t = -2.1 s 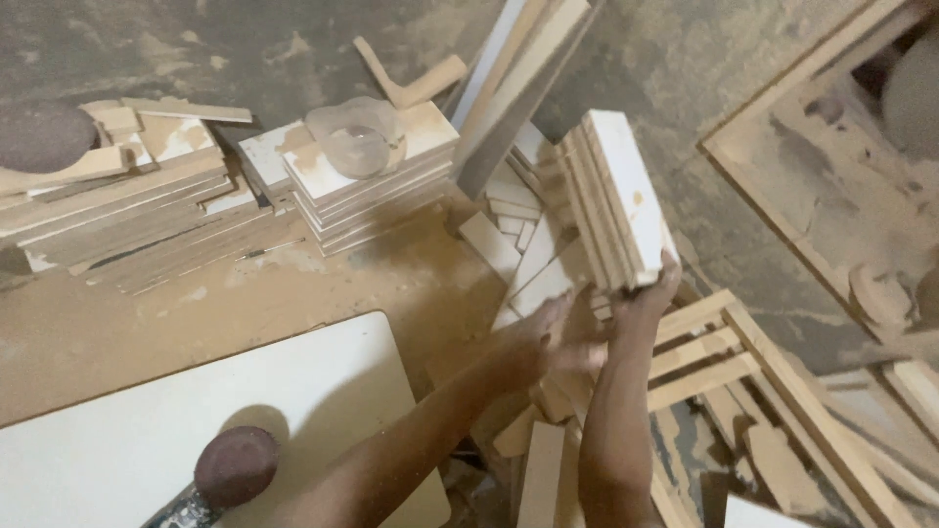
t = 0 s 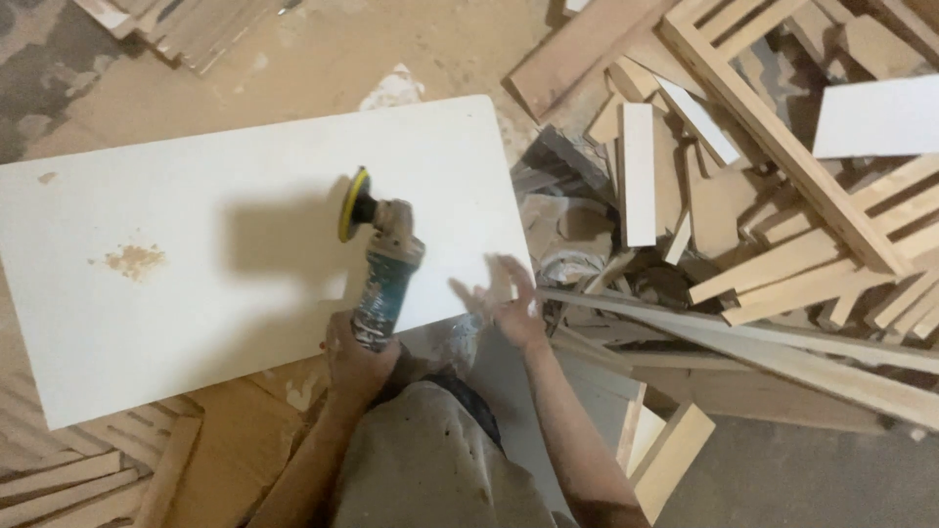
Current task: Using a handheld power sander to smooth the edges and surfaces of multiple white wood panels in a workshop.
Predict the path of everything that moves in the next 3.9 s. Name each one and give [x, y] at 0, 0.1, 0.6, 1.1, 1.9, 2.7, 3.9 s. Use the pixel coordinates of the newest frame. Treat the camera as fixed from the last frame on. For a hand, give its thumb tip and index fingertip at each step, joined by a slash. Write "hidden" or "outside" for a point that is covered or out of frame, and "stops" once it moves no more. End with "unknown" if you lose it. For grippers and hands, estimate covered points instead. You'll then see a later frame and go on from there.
teal power sander with yellow disc: [384, 267] [452, 289] [642, 425] [630, 427] [588, 452] [618, 472] [628, 446]
large white panel with rounded corners: [264, 252] [264, 252] [264, 252] [264, 252] [310, 226] [292, 240] [341, 327]
left hand: [388, 335]/[356, 310] [439, 358]/[412, 328] [576, 498]/[588, 439] [535, 477]/[534, 424] [125, 359]/[47, 385] [214, 448]/[179, 472] outside
right hand: [476, 285]/[498, 253] [473, 328]/[474, 288] [647, 433]/[633, 409] [619, 446]/[623, 413] [570, 467]/[584, 431] [612, 493]/[615, 478] [613, 459]/[608, 435]

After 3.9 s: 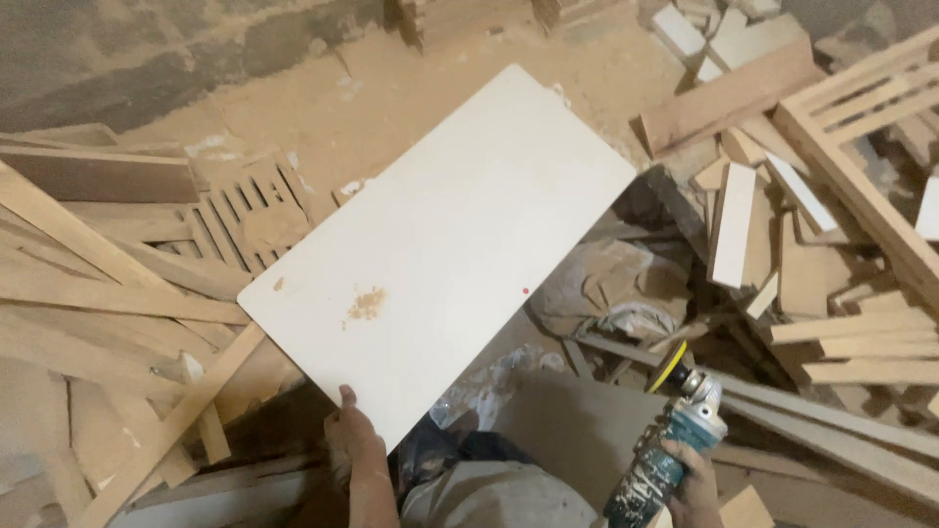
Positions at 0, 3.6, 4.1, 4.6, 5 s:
teal power sander with yellow disc: [672, 447] hidden hidden outside [582, 498]
large white panel with rounded corners: [437, 252] [419, 278] [419, 247] [415, 184] [438, 178]
left hand: [343, 377]/[344, 390] [303, 377]/[313, 411] [441, 404]/[434, 386] [487, 311]/[506, 331] [496, 348]/[497, 323]

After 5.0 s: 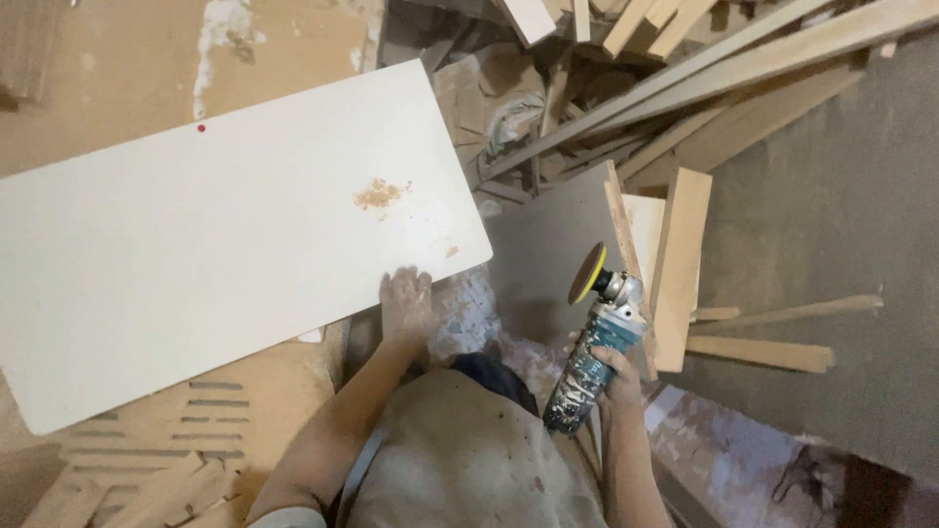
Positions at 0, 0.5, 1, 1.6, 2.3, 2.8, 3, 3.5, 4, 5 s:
teal power sander with yellow disc: [599, 345] [555, 323] [537, 315] [465, 314] [542, 283] [564, 336] [580, 367] [622, 359] [585, 335] [551, 290]
large white panel with rounded corners: [235, 242] [262, 197] [295, 190] [295, 190] [295, 190] [295, 190] [295, 190] [273, 239] [238, 286] [310, 315]
left hand: [443, 295]/[426, 274] [405, 272]/[422, 221] [395, 263]/[376, 219] [302, 237]/[272, 203] [308, 238]/[274, 205] [419, 206]/[377, 174] [500, 189]/[431, 149] [480, 302]/[468, 253] [440, 390]/[432, 345] [328, 276]/[280, 269]
right hand: [595, 344]/[580, 327] [552, 322]/[542, 308] [536, 316]/[533, 311] [468, 308]/[463, 303] [535, 289]/[527, 278] [563, 339]/[548, 330] [583, 372]/[574, 356] [630, 360]/[612, 350] [590, 335]/[584, 345] [549, 300]/[536, 293]

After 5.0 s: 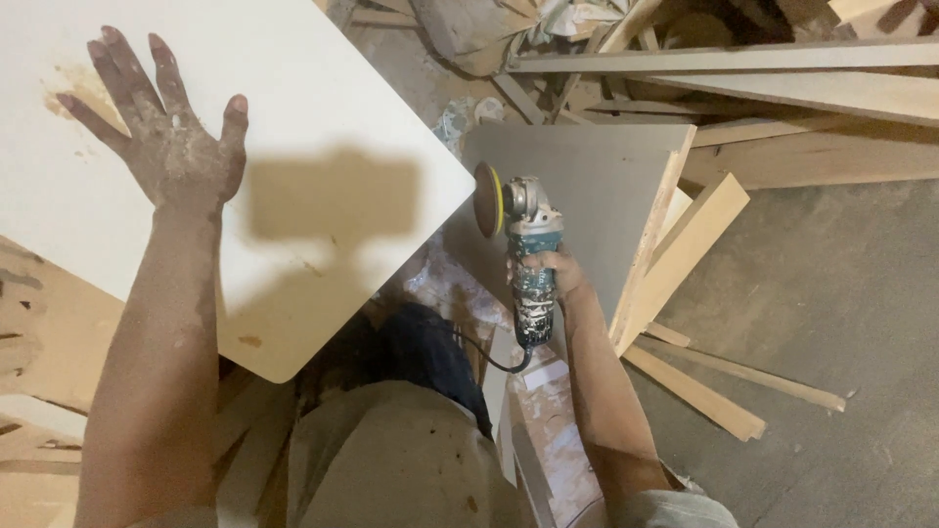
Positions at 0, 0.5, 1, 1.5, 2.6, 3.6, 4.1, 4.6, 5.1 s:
teal power sander with yellow disc: [533, 252] [532, 247] [476, 284] [496, 272] [456, 291] [544, 223] [456, 282] [536, 212] [522, 286]
right hand: [526, 263]/[513, 245] [525, 256]/[514, 237] [474, 284]/[460, 276] [492, 276]/[485, 271] [455, 287]/[449, 279] [533, 226]/[529, 195] [449, 278]/[440, 280] [529, 228]/[526, 203] [517, 287]/[500, 265]

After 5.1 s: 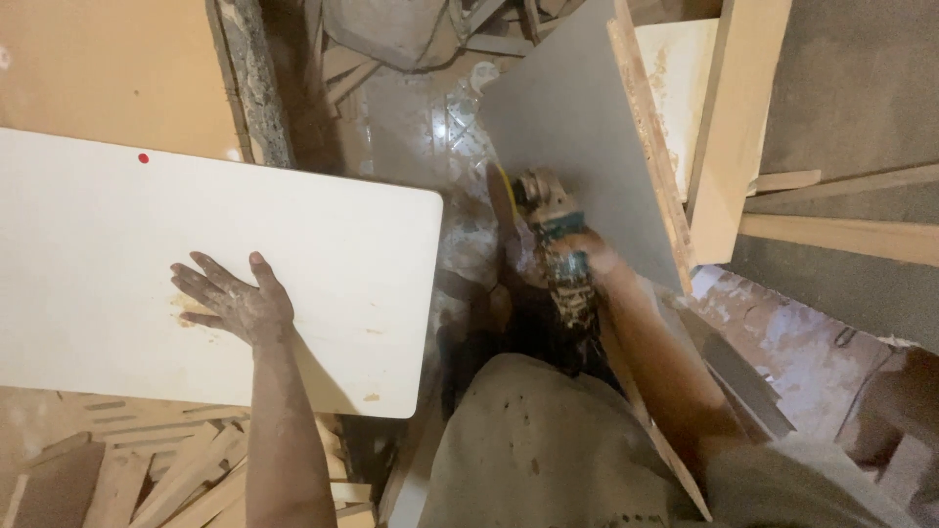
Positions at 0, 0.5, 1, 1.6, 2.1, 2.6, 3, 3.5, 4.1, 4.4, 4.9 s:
teal power sander with yellow disc: [558, 242] [604, 288] [613, 295] [680, 387] [655, 313] [624, 219] [593, 126] [570, 173] [457, 118] [428, 130] [412, 133]
large white panel with rounded corners: [169, 271] [169, 271] [152, 332] outside outside outside outside [143, 160] [80, 138] stops
left hand: [252, 256]/[191, 258] [446, 296]/[404, 244] [321, 408]/[340, 381] [339, 301]/[310, 271] outside outside outside outside [302, 162]/[267, 83] [287, 203]/[266, 142] [183, 141]/[123, 121]
right hand: [550, 247]/[530, 233] [623, 291]/[583, 281] [616, 301]/[594, 289] [713, 389]/[676, 356] unknown

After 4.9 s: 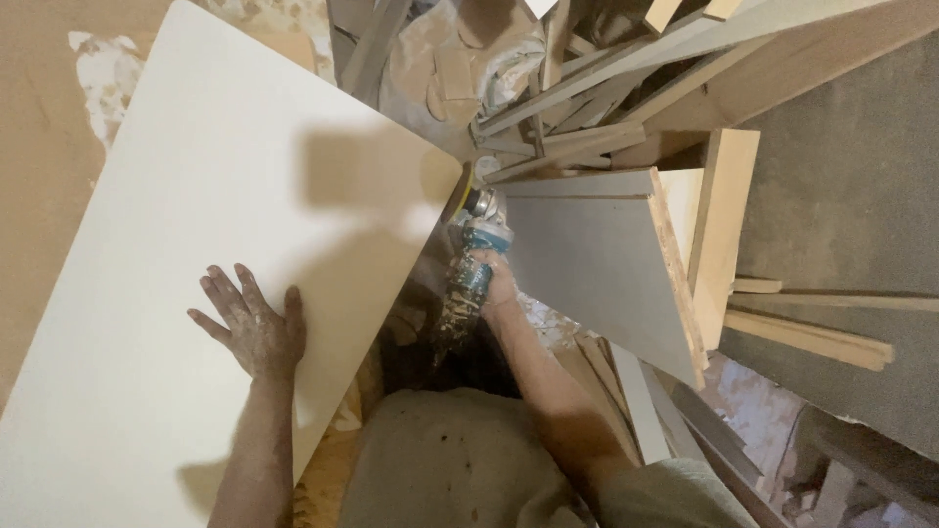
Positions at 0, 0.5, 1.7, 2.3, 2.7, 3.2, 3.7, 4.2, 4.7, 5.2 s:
teal power sander with yellow disc: [474, 264] [535, 213] [570, 208] [592, 284] [621, 352] [585, 339] [512, 199] [521, 228] [574, 320] [558, 299]
large white panel with rounded corners: [220, 293] [220, 293] [243, 266] [298, 327] [324, 316] stops
left hand: [294, 288]/[236, 269] [293, 289]/[237, 269] [416, 255]/[392, 189] [448, 356]/[465, 305] [472, 360]/[449, 318] [316, 325]/[262, 324] [319, 328]/[269, 323] [324, 326]/[265, 323] [312, 322]/[260, 323] [310, 321]/[261, 321]
right hand: [471, 253]/[461, 252] [529, 222]/[521, 220] [589, 217]/[555, 226] [585, 286]/[564, 266] [609, 351]/[588, 327] [585, 347]/[570, 325] [506, 213]/[499, 205] [519, 244]/[511, 220] [578, 333]/[564, 316] [568, 320]/[556, 275]

